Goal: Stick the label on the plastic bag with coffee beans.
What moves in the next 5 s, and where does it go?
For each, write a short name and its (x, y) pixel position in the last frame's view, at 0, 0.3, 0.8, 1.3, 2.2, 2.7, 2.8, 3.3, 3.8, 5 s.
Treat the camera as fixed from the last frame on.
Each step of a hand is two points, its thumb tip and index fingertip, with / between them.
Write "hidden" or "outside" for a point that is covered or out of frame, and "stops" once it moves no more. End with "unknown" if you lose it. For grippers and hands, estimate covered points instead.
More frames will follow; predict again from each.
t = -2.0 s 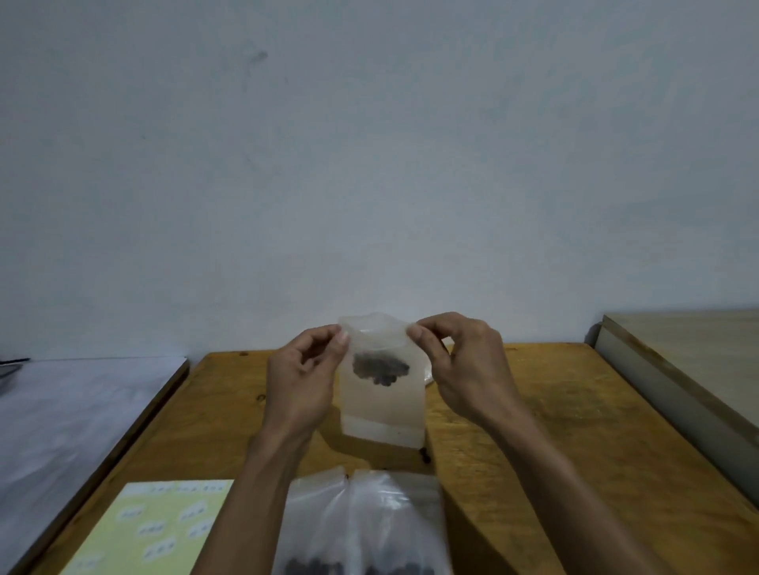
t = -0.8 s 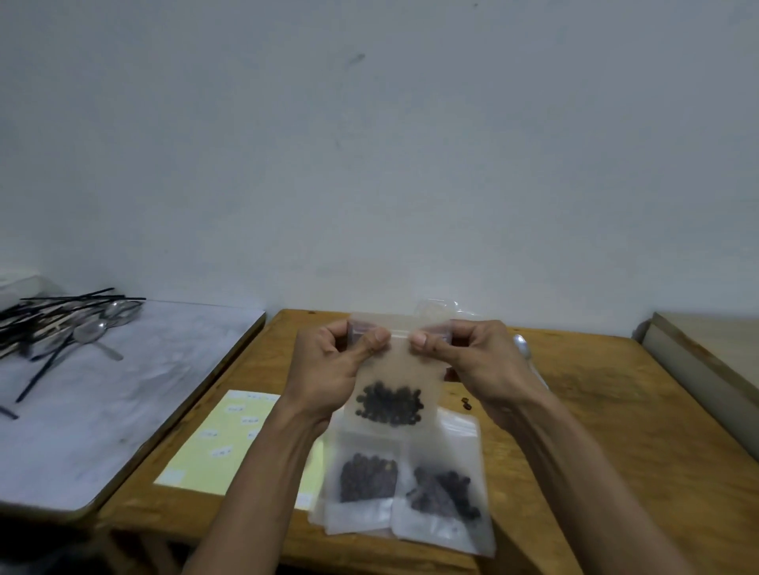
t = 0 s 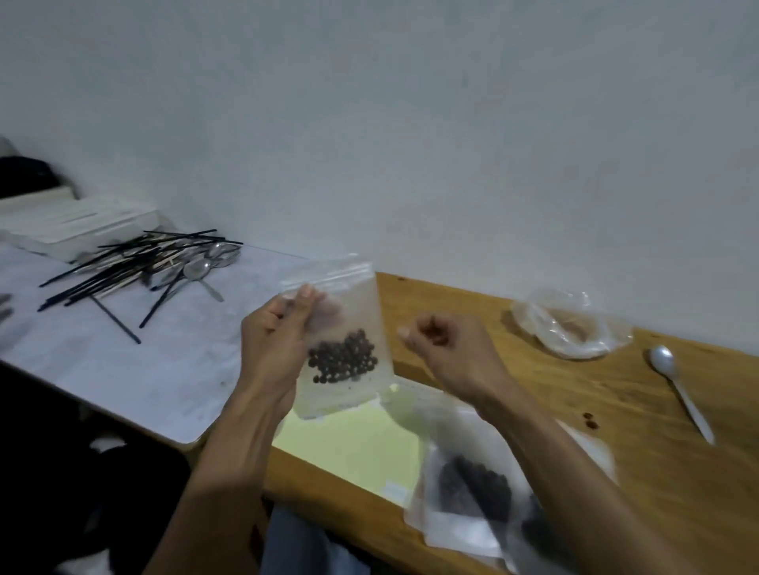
frosted zip bag of coffee beans: (338, 338) (312, 346) (321, 351) (394, 348) (397, 338) (415, 318) (412, 319) (395, 304) (395, 298) (392, 298)
small white label sticker: hidden hidden hidden (391, 322) (400, 304) (422, 290) (422, 292) (401, 291) stops
left hand: (312, 289)/(328, 300) (283, 298)/(299, 312) (295, 302)/(313, 317) (378, 299)/(394, 309) (400, 296)/(393, 282) (413, 321)/(387, 286) (410, 311)/(386, 283) (392, 304)/(380, 285) (407, 296)/(397, 284) (471, 435)/(445, 402)
right hand: (403, 328)/(408, 345) (378, 392)/(397, 399) (385, 382)/(386, 395) (404, 309)/(415, 308) (417, 301)/(426, 297) (427, 314)/(442, 297) (420, 323)/(439, 297) (397, 304)/(412, 297) (424, 312)/(430, 301) (475, 430)/(476, 410)

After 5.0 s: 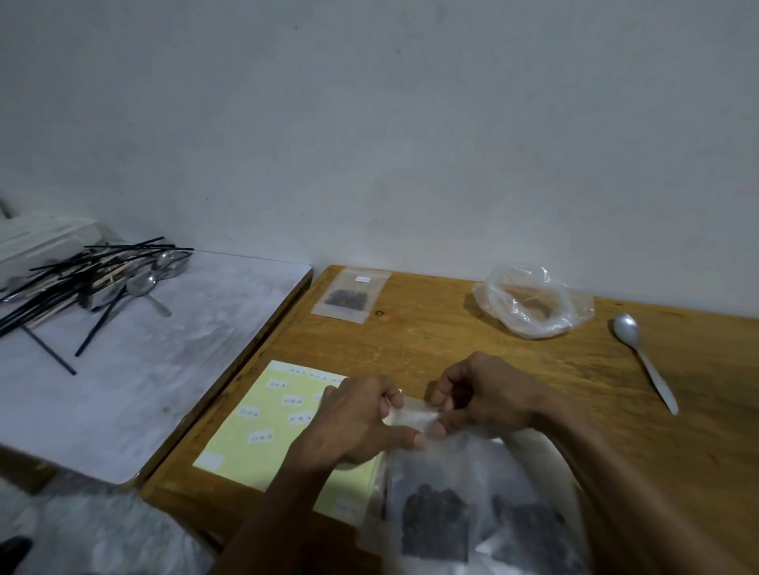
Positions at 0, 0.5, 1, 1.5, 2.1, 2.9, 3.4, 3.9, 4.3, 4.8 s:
frosted zip bag of coffee beans: (434, 492) (426, 413) (273, 328) (217, 337) (291, 360) (347, 335) (412, 298) stops
frosted zip bag of coffee beans: (525, 516) (525, 516) (525, 516) (525, 516) (525, 516) (525, 516) hidden hidden hidden (561, 566)
small white label sticker: hidden hidden hidden hidden (313, 325) (355, 307) (424, 282) (420, 288) stops
left hand: (429, 439)/(403, 405) (395, 349)/(386, 360) (266, 297)/(273, 295) (211, 305)/(217, 303) (297, 316)/(304, 315) (348, 301)/(343, 289) (413, 311)/(400, 282) (409, 309)/(405, 293) (411, 307)/(400, 286) (496, 419)/(473, 403)
right hand: (434, 432)/(436, 410) (426, 351)/(429, 326) (356, 312)/(354, 323) (321, 392)/(334, 399) (309, 316)/(314, 323) (357, 293)/(374, 293) (420, 293)/(437, 276) (420, 296)/(428, 286) (420, 292)/(430, 281) (523, 421)/(537, 388)

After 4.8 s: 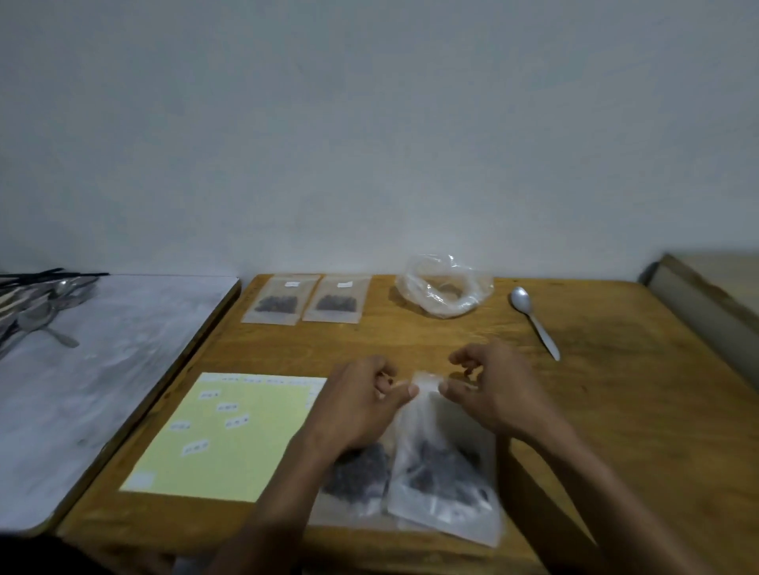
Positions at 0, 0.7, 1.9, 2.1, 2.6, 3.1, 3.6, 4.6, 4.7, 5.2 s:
frosted zip bag of coffee beans: (444, 462) (395, 405) (148, 395) (154, 394) (233, 394) (233, 380) (285, 307) (309, 295) stops
small white label sticker: hidden hidden hidden (258, 384) (226, 357) (234, 347) (292, 277) (314, 281) stops
left hand: (415, 385)/(397, 377) (390, 344)/(390, 354) (88, 354)/(97, 360) (93, 355)/(109, 359) (196, 342)/(210, 339) (209, 343)/(192, 332) (285, 310)/(256, 286) (305, 292)/(292, 284) (310, 298)/(297, 287) (355, 395)/(329, 376)
right hand: (438, 383)/(448, 354) (421, 342)/(427, 325) (255, 410)/(263, 423) (248, 378)/(256, 391) (219, 345)/(222, 354) (220, 344)/(242, 336) (295, 293)/(306, 277) (326, 288)/(335, 280) (333, 292)/(340, 286) (366, 395)/(368, 374)

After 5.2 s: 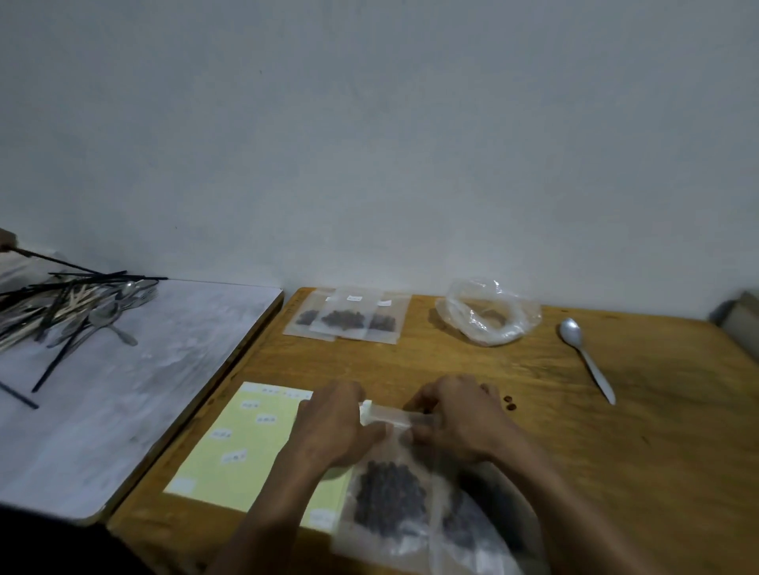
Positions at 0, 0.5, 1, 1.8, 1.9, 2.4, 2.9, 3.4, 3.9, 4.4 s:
frosted zip bag of coffee beans: (389, 488) (391, 472) (325, 373) (189, 374) (186, 376) (279, 400) (276, 398) (296, 363) (342, 305) (347, 313)
small white label sticker: (234, 456) (234, 456) (231, 457) (227, 457) (225, 456) (248, 360) (258, 356) (287, 320) (346, 274) (352, 289)
left hand: (391, 421)/(365, 398) (376, 404)/(365, 399) (293, 329)/(307, 330) (130, 332)/(147, 339) (128, 333)/(144, 342) (231, 341)/(252, 348) (262, 358)/(249, 342) (284, 336)/(265, 322) (337, 307)/(313, 279) (339, 309)/(324, 289)
right hand: (403, 423)/(406, 401) (398, 391)/(398, 397) (341, 312)/(343, 312) (241, 438)/(246, 453) (242, 434)/(245, 449) (256, 340)/(265, 347) (261, 345)/(283, 346) (309, 348)/(313, 319) (350, 293)/(369, 276) (355, 301)/(369, 294)

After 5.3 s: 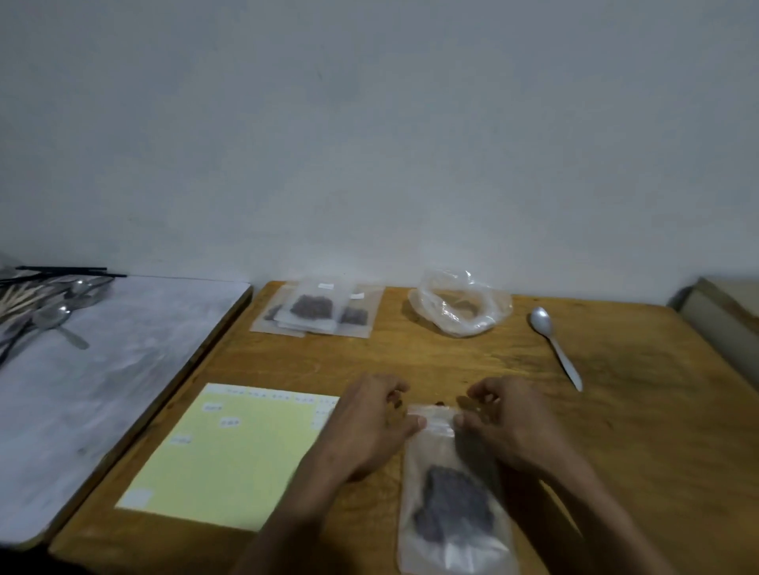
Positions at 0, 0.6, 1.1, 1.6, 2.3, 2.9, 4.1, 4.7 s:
frosted zip bag of coffee beans: (453, 498) (423, 436) (213, 344) (146, 367) (251, 401) (260, 393) (318, 294) (315, 294)
small white label sticker: (230, 421) (230, 421) (224, 421) (218, 421) (225, 350) (250, 340) (312, 307) (307, 302)
left hand: (423, 412)/(411, 385) (397, 360)/(389, 353) (182, 295)/(184, 296) (119, 312)/(120, 314) (228, 335)/(240, 337) (250, 341)/(239, 326) (314, 297)/(297, 278) (312, 293)/(299, 286)
right hand: (454, 416)/(463, 391) (438, 371)/(448, 341) (291, 356)/(289, 363) (237, 413)/(245, 411) (246, 340)/(253, 334) (263, 339)/(282, 335) (325, 293)/(339, 282) (312, 301)/(314, 302)

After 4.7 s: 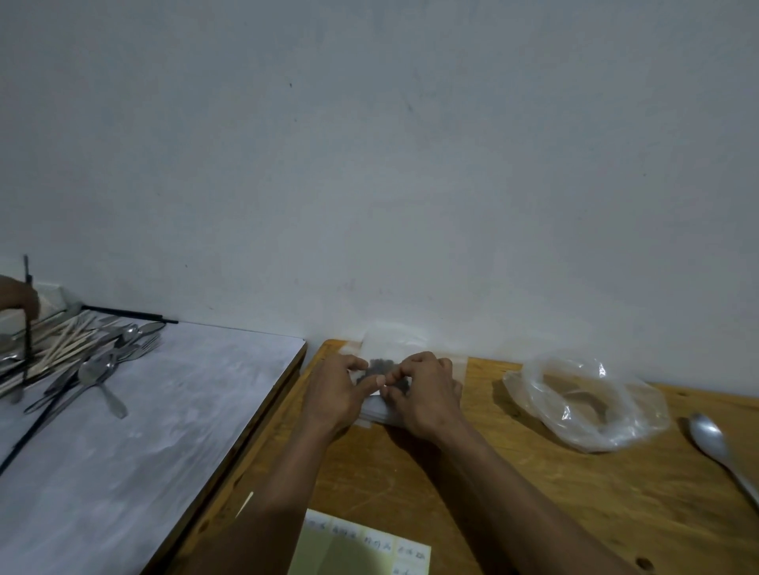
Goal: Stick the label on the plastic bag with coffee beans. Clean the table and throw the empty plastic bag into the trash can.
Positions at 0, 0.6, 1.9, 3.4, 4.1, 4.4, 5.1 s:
small white label sticker: (378, 390) hidden (394, 356) (399, 367) stops
left hand: (382, 373)/(365, 358) (386, 380)/(376, 338) (377, 371)/(372, 341) outside/(472, 523) (521, 536)/(505, 500) (520, 539)/(505, 497) (520, 541)/(504, 503)
right hand: (382, 384)/(386, 385) (402, 346)/(404, 351) (424, 362)/(413, 350) outside outside/(587, 562) outside (642, 560)/(645, 560)

